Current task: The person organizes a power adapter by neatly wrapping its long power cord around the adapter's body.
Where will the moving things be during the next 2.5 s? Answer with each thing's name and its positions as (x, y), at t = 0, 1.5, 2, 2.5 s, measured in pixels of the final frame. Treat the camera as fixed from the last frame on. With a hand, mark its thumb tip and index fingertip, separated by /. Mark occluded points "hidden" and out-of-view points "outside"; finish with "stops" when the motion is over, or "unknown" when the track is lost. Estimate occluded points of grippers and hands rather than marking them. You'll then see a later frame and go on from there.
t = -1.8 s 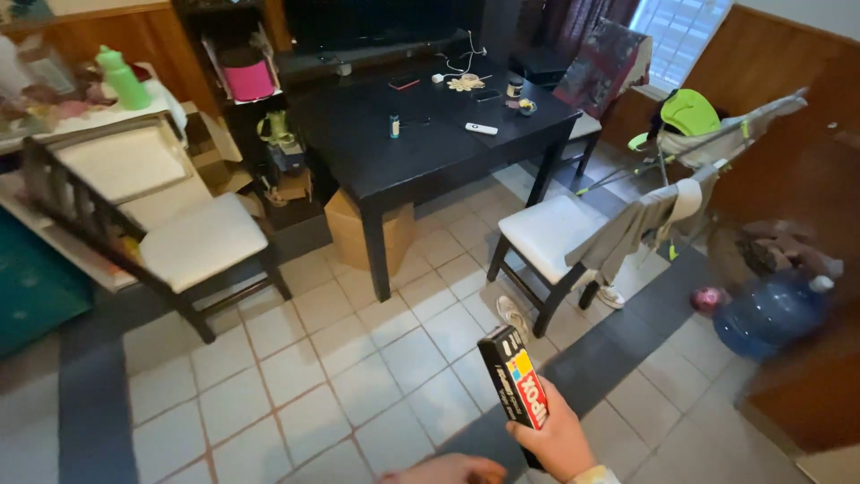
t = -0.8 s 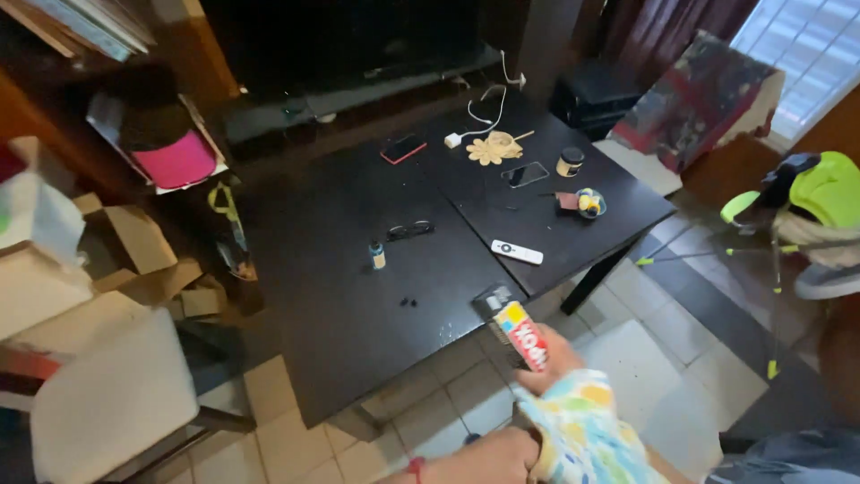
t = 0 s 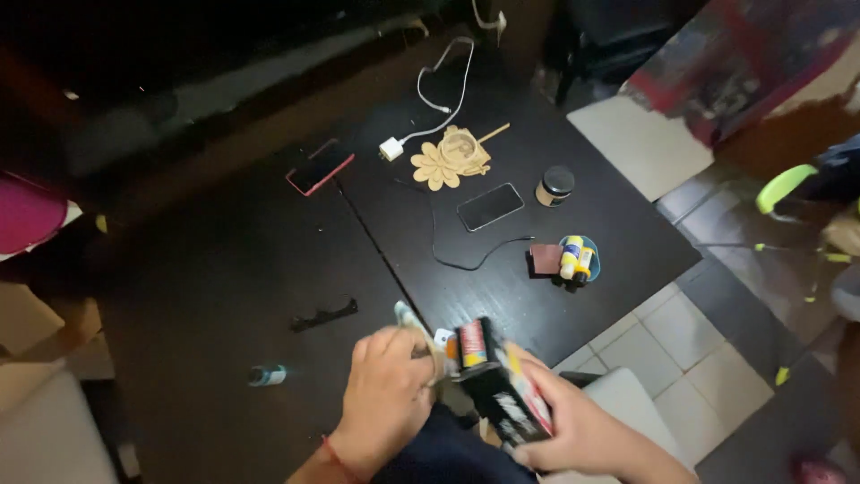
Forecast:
black and red Unipox glue box: (500, 383) (516, 102) (514, 105) hidden
patterned white, blue and yellow pouch: (419, 336) (497, 127) (532, 104) hidden
right hand: (511, 452)/(500, 358) (520, 134)/(535, 113) (448, 127)/(451, 96) (420, 364)/(428, 357)

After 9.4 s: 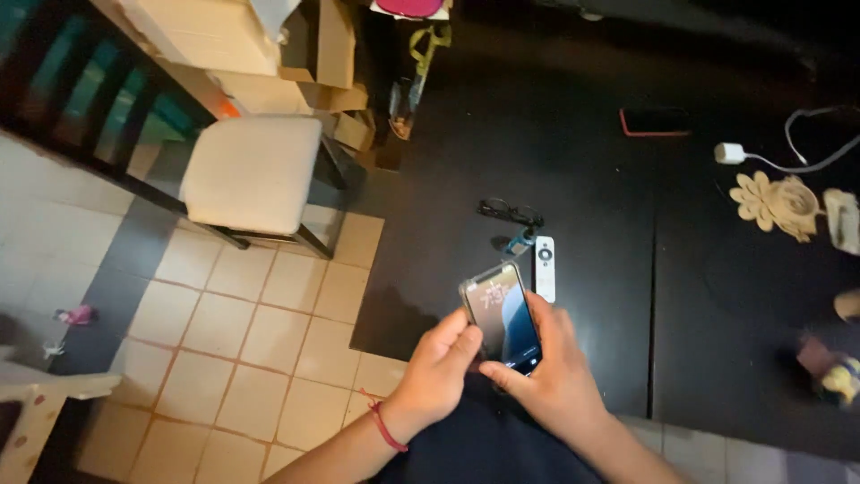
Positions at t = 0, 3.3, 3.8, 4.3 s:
black smartphone in clear case: (501, 320) (517, 96) (540, 90) hidden
left hand: (478, 327)/(479, 346) (505, 108)/(512, 82) (542, 103)/(540, 81) (602, 189)/(627, 170)

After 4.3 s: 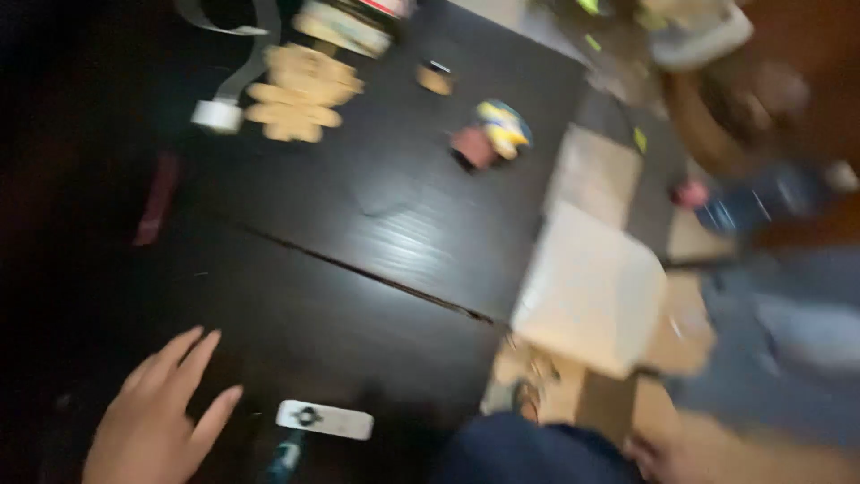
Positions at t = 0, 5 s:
left hand: (235, 394)/(215, 335) outside
right hand: (615, 430)/(609, 420) outside

